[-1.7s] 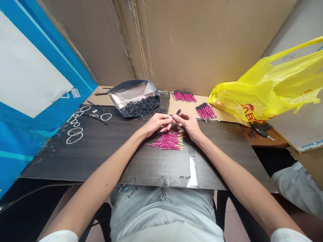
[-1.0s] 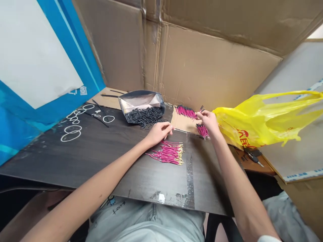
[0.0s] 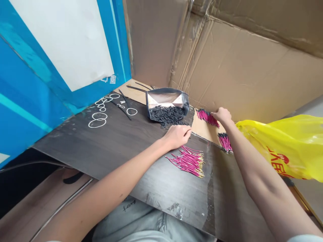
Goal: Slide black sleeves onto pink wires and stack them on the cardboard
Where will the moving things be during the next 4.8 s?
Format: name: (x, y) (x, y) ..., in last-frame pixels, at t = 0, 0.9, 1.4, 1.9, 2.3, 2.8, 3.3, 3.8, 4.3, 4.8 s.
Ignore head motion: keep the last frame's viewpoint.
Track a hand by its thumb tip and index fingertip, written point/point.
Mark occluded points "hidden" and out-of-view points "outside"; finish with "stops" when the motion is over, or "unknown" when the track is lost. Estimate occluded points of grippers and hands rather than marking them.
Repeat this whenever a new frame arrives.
small bunch of pink wires with black sleeves: hidden hidden hidden (198, 150) (199, 148) (201, 147) (197, 143) (199, 143) (202, 140) (202, 138)
left hand: (190, 131)/(189, 136) (192, 146)/(194, 147) (195, 149)/(196, 150) (196, 147)/(196, 150) (198, 146)/(196, 149) (201, 145)/(199, 147) (197, 140)/(195, 144) (199, 142)/(196, 145) (201, 143)/(199, 145) (201, 141)/(199, 143)
right hand: (212, 115)/(216, 115) (206, 152)/(201, 151) (204, 151)/(202, 152) (203, 150)/(202, 151) (204, 151)/(201, 150) (204, 148)/(203, 147) (197, 148)/(197, 150) (203, 145)/(201, 147) (207, 143)/(205, 142) (208, 144)/(204, 139)

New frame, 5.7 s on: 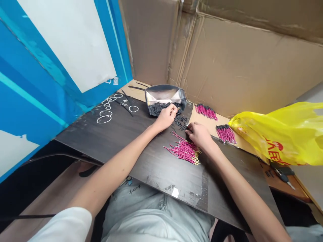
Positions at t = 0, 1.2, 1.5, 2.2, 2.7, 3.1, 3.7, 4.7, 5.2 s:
small bunch of pink wires with black sleeves: (176, 110) (190, 131) stops
left hand: (177, 111)/(176, 114) (190, 133)/(186, 136) stops
right hand: (187, 131)/(188, 130) (197, 135)/(196, 133) (197, 136)/(195, 134) (197, 137)/(194, 135) (195, 137)/(193, 136) (195, 136)/(192, 133) stops

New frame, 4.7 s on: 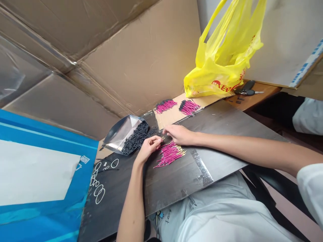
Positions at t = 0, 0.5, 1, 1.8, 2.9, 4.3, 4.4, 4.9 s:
small bunch of pink wires with black sleeves: (162, 139) (163, 140) (163, 139) (163, 139) (164, 139) (149, 138) (149, 138) (161, 140)
left hand: (163, 140)/(162, 144) (164, 140)/(164, 143) (163, 140)/(163, 143) (164, 140)/(163, 143) (165, 140)/(164, 144) (150, 137)/(151, 139) (151, 137)/(153, 141) (162, 141)/(163, 144)
right hand: (171, 136)/(164, 135) (172, 136)/(165, 136) (170, 135)/(165, 135) (169, 136)/(162, 135) (168, 136)/(166, 137) (164, 133)/(161, 134) (164, 131)/(162, 133) (169, 135)/(170, 135)

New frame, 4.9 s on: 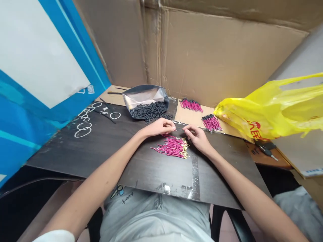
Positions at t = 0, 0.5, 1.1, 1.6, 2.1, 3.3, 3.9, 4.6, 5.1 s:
small bunch of pink wires with black sleeves: (176, 129) (180, 132) (180, 132) (180, 134) (179, 136) (180, 134) stops
right hand: (186, 131)/(184, 131) (185, 130)/(183, 130) (185, 131)/(183, 132) (183, 135)/(183, 135) (181, 138)/(184, 139) (184, 133)/(182, 135) stops

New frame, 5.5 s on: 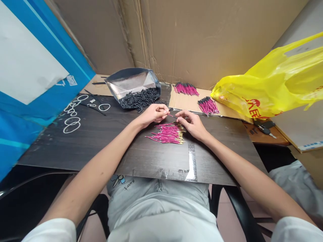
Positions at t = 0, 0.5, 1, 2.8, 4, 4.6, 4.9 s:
small bunch of pink wires with black sleeves: (170, 115) (175, 118) (177, 115) (192, 88) hidden hidden hidden
left hand: (172, 113)/(168, 115) (175, 118)/(172, 121) (178, 118)/(176, 123) unknown
right hand: (178, 119)/(176, 118) (179, 117)/(178, 116) (180, 115)/(180, 115) (192, 87)/(192, 85) (192, 137)/(192, 134) (189, 136)/(187, 135) (184, 136)/(182, 138)

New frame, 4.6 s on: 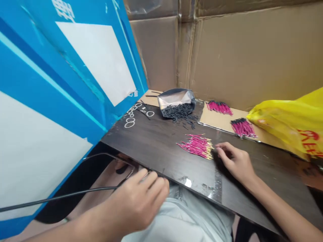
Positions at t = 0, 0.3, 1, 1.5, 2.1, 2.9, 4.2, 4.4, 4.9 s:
few pink wires with gold tips: hidden hidden hidden hidden (205, 138) (210, 134) stops
left hand: (160, 195)/(164, 187) (202, 228)/(201, 221) (149, 164)/(149, 170) (200, 128)/(199, 129) (200, 136)/(200, 137) (206, 136)/(206, 138) (208, 135)/(212, 136) (208, 135)/(212, 136) (208, 136)/(215, 135)
right hand: (218, 150)/(216, 149) (213, 149)/(211, 151) (214, 149)/(210, 151) (214, 143)/(211, 143) (211, 140)/(210, 139) (214, 138)/(214, 139) (218, 133)/(214, 137) stops

